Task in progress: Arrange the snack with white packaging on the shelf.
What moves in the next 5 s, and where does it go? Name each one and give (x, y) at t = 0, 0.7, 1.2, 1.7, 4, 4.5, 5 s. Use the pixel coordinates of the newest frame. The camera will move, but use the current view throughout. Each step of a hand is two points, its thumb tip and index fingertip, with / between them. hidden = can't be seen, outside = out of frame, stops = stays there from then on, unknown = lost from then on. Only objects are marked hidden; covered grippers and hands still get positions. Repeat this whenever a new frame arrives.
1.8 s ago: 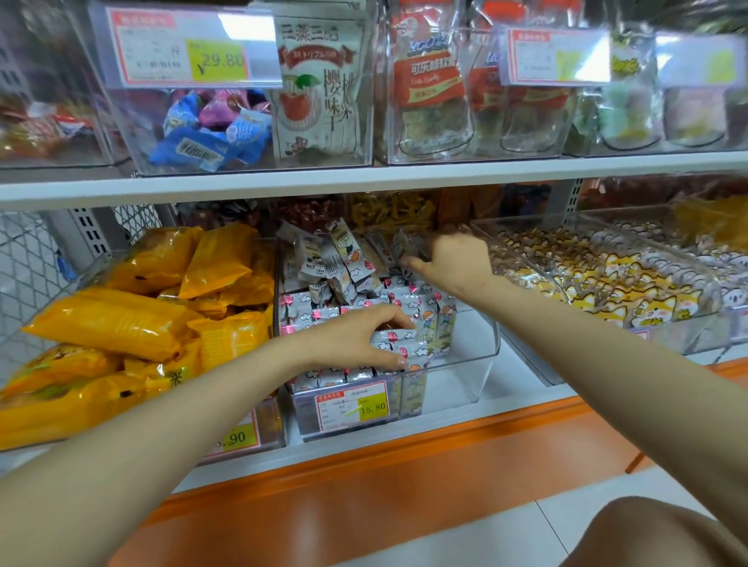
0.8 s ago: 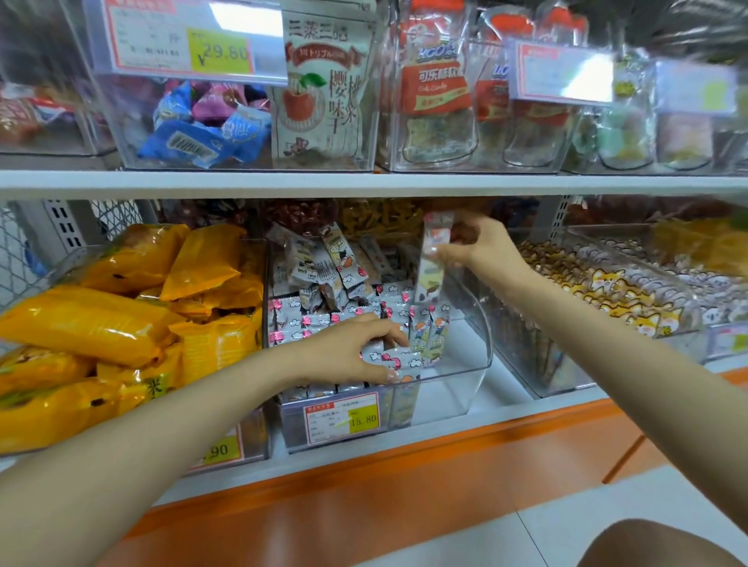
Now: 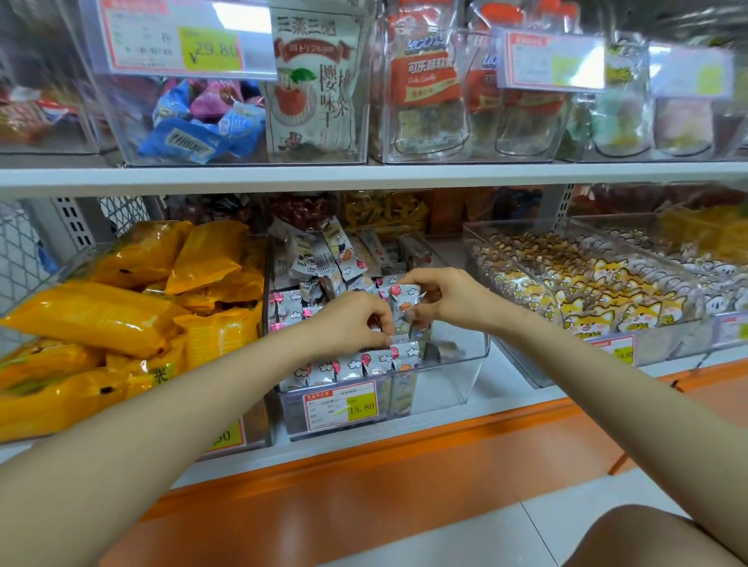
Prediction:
white snack packet: (404, 307) (397, 330) stops
white snack packet: (442, 348) (442, 348) (442, 348) (442, 348) (436, 338) (416, 293) (407, 284)
left hand: (393, 336)/(392, 334) (397, 337)/(399, 310) (390, 340)/(400, 318) (395, 341)/(412, 293) (379, 341)/(397, 319) stops
right hand: (402, 314)/(392, 289) (422, 320)/(399, 311) (420, 300)/(410, 281) (411, 305)/(407, 286) (453, 353)/(434, 335) (426, 293)/(419, 269) (415, 283)/(417, 269)

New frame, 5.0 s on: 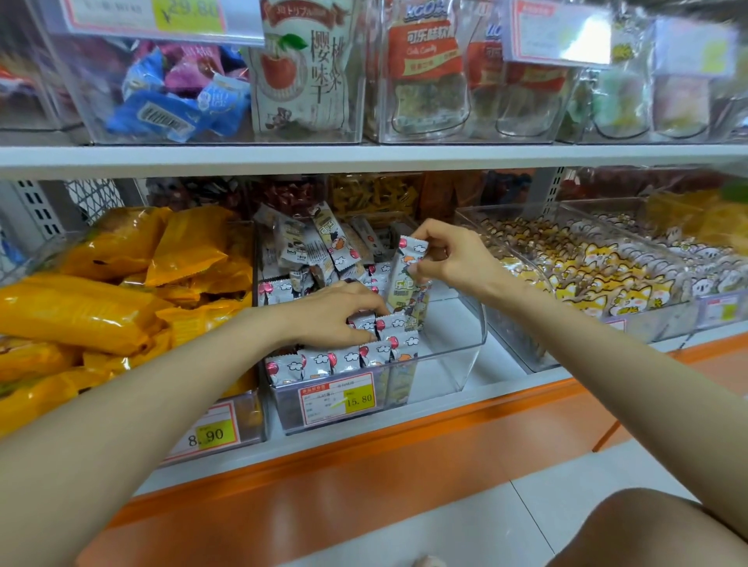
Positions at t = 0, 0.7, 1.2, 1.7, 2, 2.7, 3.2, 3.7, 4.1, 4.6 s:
white snack packet: (406, 272) (414, 266) (407, 269) (429, 349) (429, 363) (440, 357) stops
white snack packet: hidden hidden hidden (412, 241) (412, 241) (412, 239) (424, 243) (456, 285) (464, 270) (532, 247)
left hand: (373, 331)/(390, 310) (381, 305)/(383, 307) (385, 302)/(383, 308) (387, 301)/(384, 306) (388, 298)/(387, 301) (425, 342)/(427, 326) (418, 346)/(425, 330) (416, 350)/(419, 326) (401, 295)/(430, 308) (444, 310)/(450, 313)
right hand: (410, 270)/(412, 256) (413, 272)/(416, 249) (407, 273)/(418, 254) (431, 343)/(417, 323) (418, 347)/(415, 339) (418, 253)/(431, 239) (453, 221)/(456, 225) (475, 245)/(486, 253) (484, 235)/(493, 240) (572, 205)/(578, 213)

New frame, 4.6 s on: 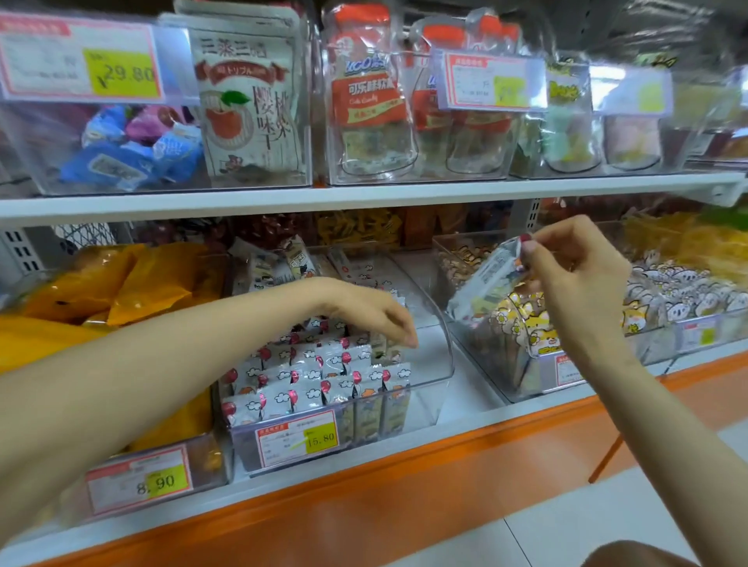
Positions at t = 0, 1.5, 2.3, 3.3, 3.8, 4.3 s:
white snack packet: (489, 281) (324, 299) (381, 281) (473, 279) (465, 287) (464, 286)
left hand: (412, 343)/(421, 345) (324, 338)/(313, 316) (381, 319)/(377, 297) (395, 368)/(417, 358) (382, 370)/(384, 374) (409, 344)/(397, 341)
right hand: (527, 239)/(532, 246) (394, 358)/(367, 347) (401, 316)/(395, 308) (477, 273)/(489, 268) (465, 279)/(478, 275) (465, 279)/(474, 272)

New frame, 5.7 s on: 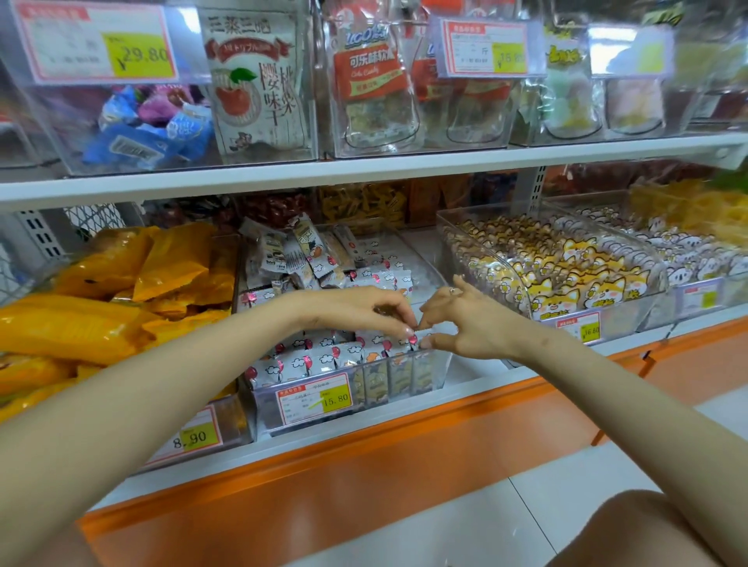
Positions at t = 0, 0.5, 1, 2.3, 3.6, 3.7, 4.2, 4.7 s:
white snack packet: (313, 246) (313, 246) (308, 245) (437, 296) (436, 323) (438, 322) (439, 330) (440, 334)
left hand: (413, 335)/(417, 329) (413, 373)/(422, 328) (408, 378)/(420, 328) (427, 331)/(419, 327) (406, 327)/(394, 327) (407, 325)/(394, 326) (414, 332)/(405, 325) (410, 315)/(402, 316)
right hand: (417, 338)/(411, 322) (429, 280)/(416, 278) (299, 236)/(314, 236) (441, 293)/(422, 271) (429, 326)/(433, 306) (431, 326)/(429, 307) (434, 331)/(413, 313) (434, 334)/(416, 310)

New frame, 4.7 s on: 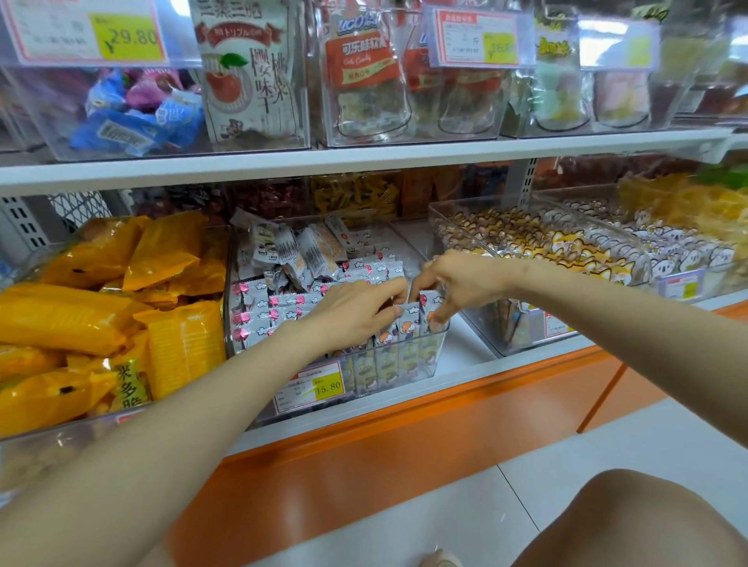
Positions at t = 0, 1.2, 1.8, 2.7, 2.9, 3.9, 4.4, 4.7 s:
white snack packet: (431, 323) (430, 343) stops
white snack packet: (292, 257) (292, 257) (286, 251) (277, 241) (296, 255) (368, 265) (365, 242) (383, 274)
white snack packet: (319, 250) (319, 250) (323, 247) (329, 241) (377, 243) (401, 300) (401, 300) (413, 298)
left hand: (402, 305)/(393, 306) (402, 327)/(392, 327) (338, 264)/(339, 261) (270, 249)/(263, 252) (282, 261)/(270, 250) (356, 287)/(358, 261) (381, 259)/(358, 221) (389, 269)/(376, 255)
right hand: (425, 324)/(407, 300) (422, 324)/(410, 308) (389, 277)/(375, 265) (343, 235)/(352, 239) (393, 234)/(403, 235) (398, 279)/(404, 262) (414, 303)/(403, 296) (417, 274)/(415, 268)

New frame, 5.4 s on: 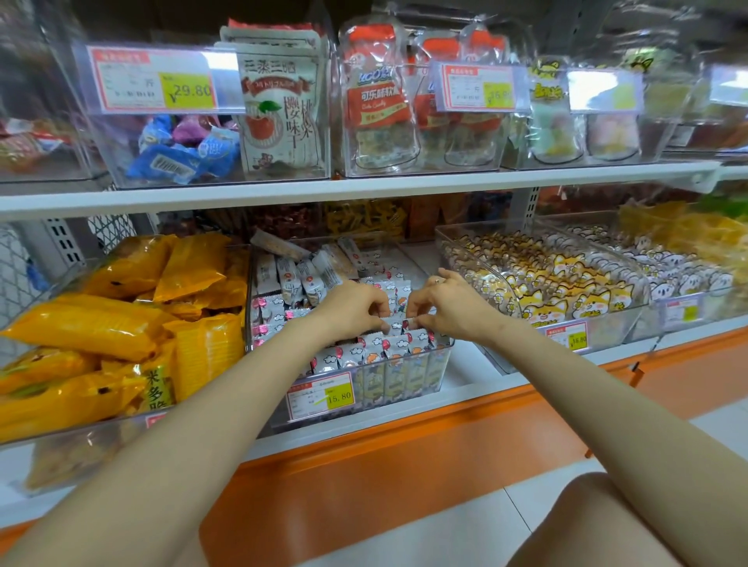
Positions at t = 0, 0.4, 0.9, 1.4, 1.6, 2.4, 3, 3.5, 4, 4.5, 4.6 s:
white snack packet: (332, 267) (332, 267) (332, 267) (331, 267) (353, 264) (425, 265) (442, 272) (443, 273) (439, 279) (431, 313) (429, 315)
white snack packet: (311, 281) (311, 281) (311, 285) (312, 290) (318, 291) (357, 258) (387, 282) (399, 301) (406, 312) stops
left hand: (392, 328)/(383, 318) (390, 321)/(385, 319) (349, 283)/(347, 272) (315, 295)/(312, 268) (313, 292)/(333, 274) (361, 252)/(353, 230) (391, 277)/(386, 263) (406, 308)/(409, 290) (405, 324)/(405, 319) (404, 306)/(401, 316) (399, 306)/(398, 305)
right hand: (406, 318)/(408, 312) (403, 317)/(400, 311) (388, 284)/(387, 279) (330, 281)/(358, 291) (361, 264)/(373, 255) (435, 255)/(445, 236) (444, 263)/(440, 241) (447, 264)/(440, 242) (443, 268)/(438, 249) (424, 316)/(418, 293) (425, 314)/(418, 295)

